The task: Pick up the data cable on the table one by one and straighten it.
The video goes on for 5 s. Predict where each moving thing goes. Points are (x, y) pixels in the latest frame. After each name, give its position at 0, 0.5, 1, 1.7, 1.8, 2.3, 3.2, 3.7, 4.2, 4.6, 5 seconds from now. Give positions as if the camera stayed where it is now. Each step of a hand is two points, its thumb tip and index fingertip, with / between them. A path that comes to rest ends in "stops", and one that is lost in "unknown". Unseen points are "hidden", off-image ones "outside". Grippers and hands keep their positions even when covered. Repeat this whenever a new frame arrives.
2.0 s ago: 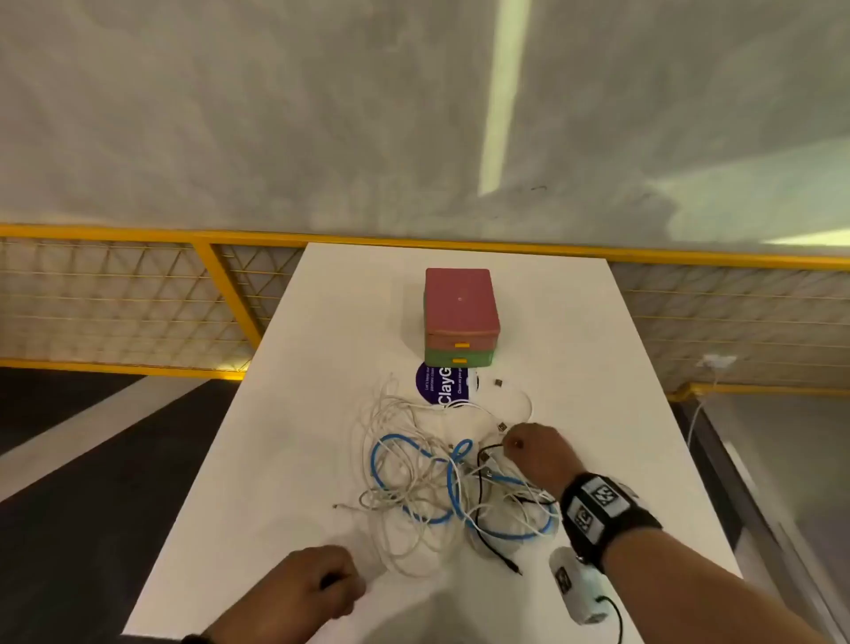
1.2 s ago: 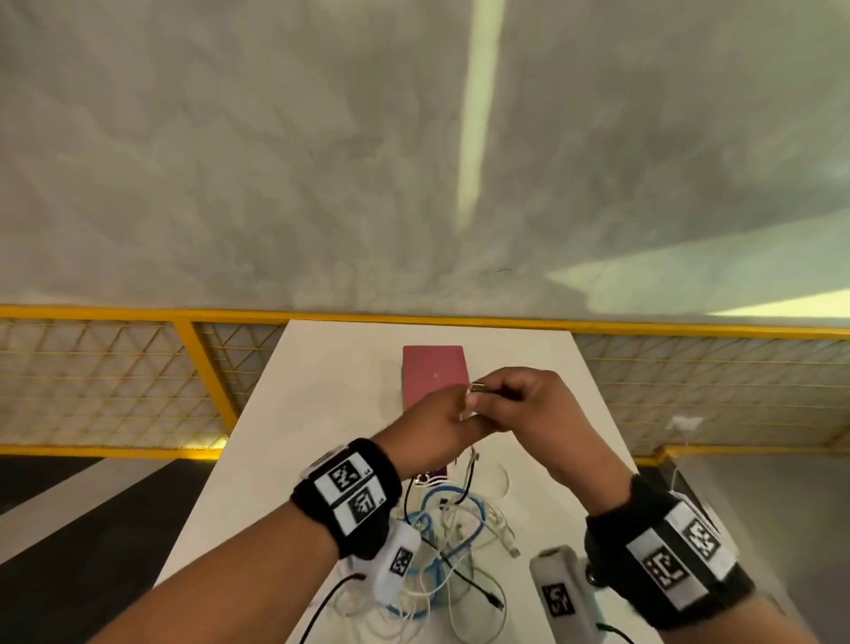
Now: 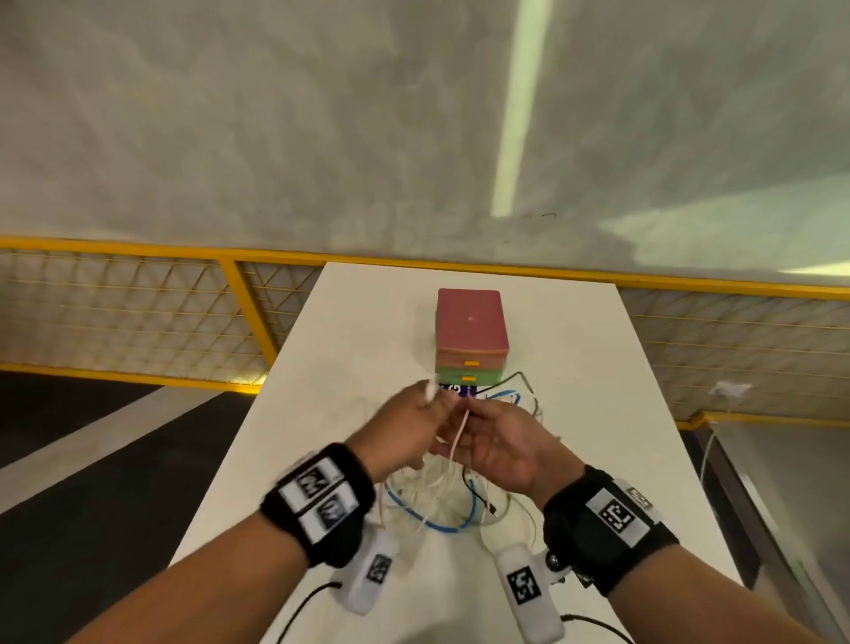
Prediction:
bunch of white data cables: (456, 436) (495, 455) (467, 489) (471, 533) (468, 531) (459, 534) (459, 431) (495, 356) (442, 426) (390, 522) (454, 451)
left hand: (450, 387)/(455, 402) (494, 473)/(482, 498) (431, 454)/(432, 468) (427, 636)/outside (418, 626)/(422, 643) (454, 559)/(450, 572) (474, 375)/(496, 376) (532, 351)/(535, 359) (461, 342)/(470, 384) (365, 526)/(336, 546) (491, 385)/(486, 396)
right hand: (462, 402)/(446, 407) (479, 393)/(468, 398) (466, 419)/(447, 426) (484, 424)/(473, 420) (490, 418)/(481, 415) (491, 457)/(482, 479) (596, 406)/(591, 390) (509, 340)/(494, 313) (501, 363)/(477, 387) (531, 377)/(521, 377) (467, 383)/(439, 377)

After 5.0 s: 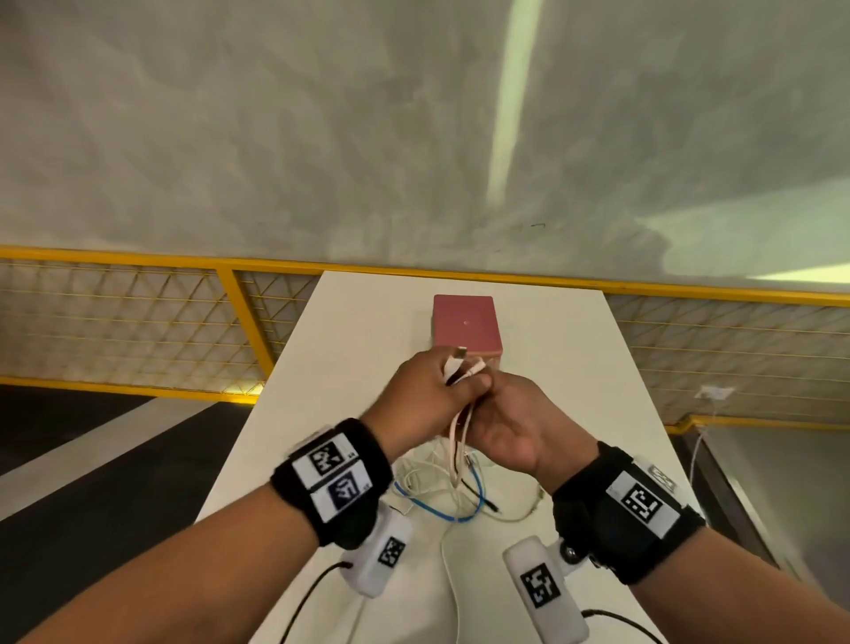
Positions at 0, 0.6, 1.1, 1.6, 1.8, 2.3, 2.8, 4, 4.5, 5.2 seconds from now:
bunch of white data cables: (458, 425) (411, 549) (441, 431) (430, 519) (423, 553) (444, 456) (405, 561) (420, 332) (451, 304) (421, 372)
left hand: (488, 376)/(483, 386) (390, 606)/(375, 593) (455, 412)/(435, 420) (437, 559)/(423, 541) (414, 594)/(396, 579) (469, 484)/(452, 467) (406, 585)/(412, 585) (434, 331)/(450, 343) (466, 301)/(490, 306) (425, 326)/(449, 350)
right hand: (465, 376)/(439, 371) (494, 385)/(479, 383) (461, 408)/(444, 410) (506, 384)/(494, 383) (509, 392)/(508, 388) (460, 468)/(455, 454) (546, 436)/(526, 437) (520, 343)/(512, 331) (473, 327)/(484, 310) (474, 342)/(456, 353)

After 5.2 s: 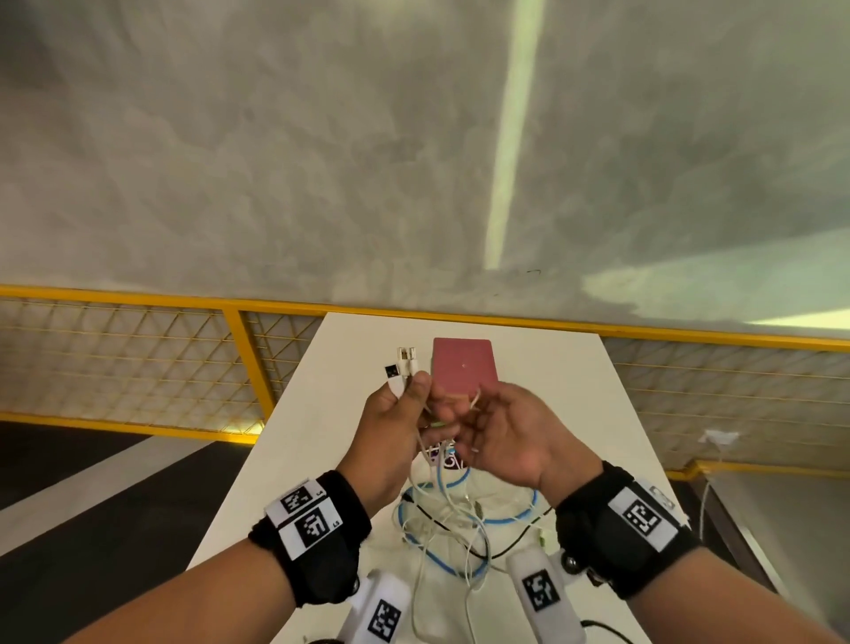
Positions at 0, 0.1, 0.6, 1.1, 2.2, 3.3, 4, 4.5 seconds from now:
bunch of white data cables: (418, 418) (421, 429) (370, 474) (455, 415) (451, 453) (404, 492) (422, 453) (454, 442)
left hand: (423, 373)/(445, 397) (418, 388)/(437, 417) (396, 459)/(378, 498) (474, 433)/(478, 416) (471, 472)/(466, 474) (432, 478)/(434, 509) (442, 445)/(457, 464) (474, 445)/(481, 449)
right hand: (470, 389)/(453, 399) (491, 372)/(483, 379) (513, 390)/(507, 387) (462, 404)/(437, 407) (459, 448)/(438, 450) (439, 572)/(471, 581) (492, 525)/(504, 522) (473, 437)/(482, 437)

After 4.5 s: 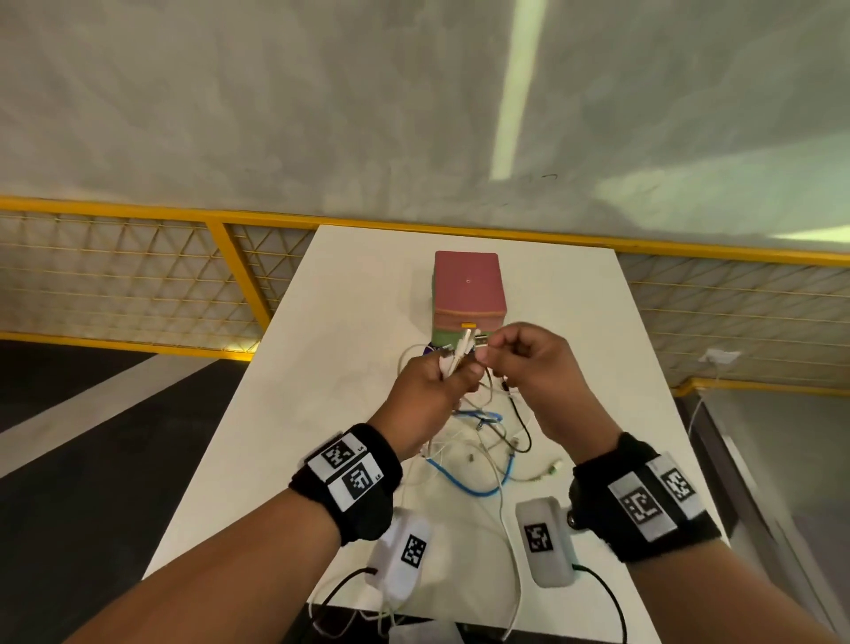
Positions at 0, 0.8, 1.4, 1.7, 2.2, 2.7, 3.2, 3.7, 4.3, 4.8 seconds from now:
bunch of white data cables: (458, 359) (364, 389) (443, 380) (441, 440) (373, 399) (422, 463) (363, 424) (405, 423) (321, 544) (416, 410)
left hand: (480, 361)/(487, 366) (397, 373)/(396, 402) (464, 391)/(464, 394) (449, 469)/(446, 475) (415, 404)/(393, 419) (425, 504)/(415, 493) (391, 439)/(365, 444) (426, 446)/(418, 445) (276, 583)/(282, 568) (437, 440)/(429, 434)
right hand: (479, 353)/(489, 354) (473, 382)/(466, 381) (453, 376)/(420, 372) (459, 371)/(457, 371) (476, 393)/(467, 388) (453, 408)/(443, 410) (442, 428)/(428, 428) (424, 422)/(402, 425) (447, 421)/(435, 422) (423, 428)/(401, 421)

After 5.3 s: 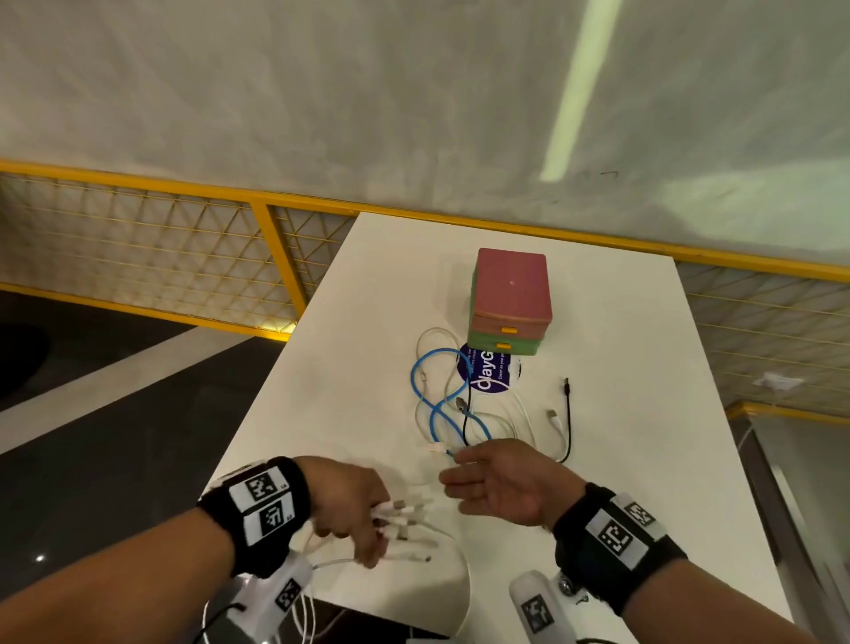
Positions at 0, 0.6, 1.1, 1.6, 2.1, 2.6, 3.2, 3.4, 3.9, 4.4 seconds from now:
bunch of white data cables: (396, 520) (381, 396) (446, 358) (416, 355) (431, 458) (417, 390) (438, 542) (390, 512) (459, 398) (390, 421)
left hand: (375, 563)/(381, 553) (410, 389)/(410, 432) (466, 354)/(491, 364) (435, 327)/(458, 346) (446, 476)/(439, 501) (457, 385)/(440, 412) (432, 591)/(430, 574) (406, 565)/(401, 541) (485, 422)/(481, 420) (432, 428)/(413, 434)
right hand: (460, 458)/(447, 463) (491, 459)/(492, 459) (450, 394)/(466, 416) (477, 386)/(466, 420) (477, 380)/(469, 384) (488, 386)/(477, 379) (525, 360)/(515, 349) (523, 379)/(510, 369) (475, 386)/(448, 382) (479, 386)/(466, 369)

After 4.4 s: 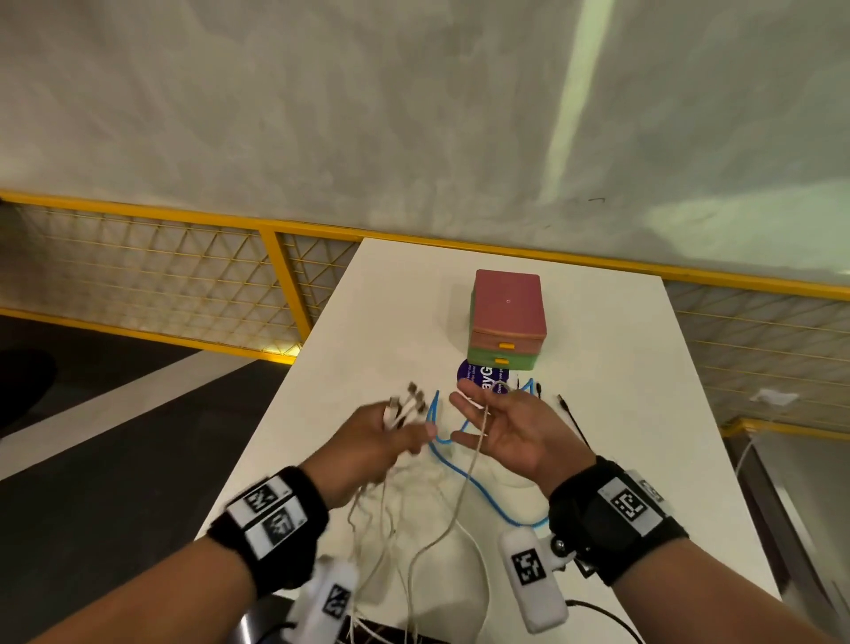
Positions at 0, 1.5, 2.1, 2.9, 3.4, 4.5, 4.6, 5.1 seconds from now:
bunch of white data cables: (396, 428) (406, 405) (404, 409) (411, 373) (418, 416) (399, 529) (389, 481) (437, 427)
blue data cable: (471, 475) (471, 475) (486, 451) (466, 446) (471, 410) (493, 467) (505, 463) (475, 465)
left hand: (435, 432)/(418, 438) (430, 411)/(424, 438) (421, 358)/(446, 363) (419, 304)/(436, 329) (452, 408)/(428, 440) (395, 593)/(393, 578) (409, 534)/(399, 525) (465, 466)/(458, 459)
right hand: (478, 394)/(466, 379) (515, 449)/(507, 440) (502, 373)/(504, 377) (489, 362)/(465, 412) (455, 359)/(458, 371) (521, 350)/(513, 349) (516, 359)/(507, 358) (472, 374)/(461, 378)

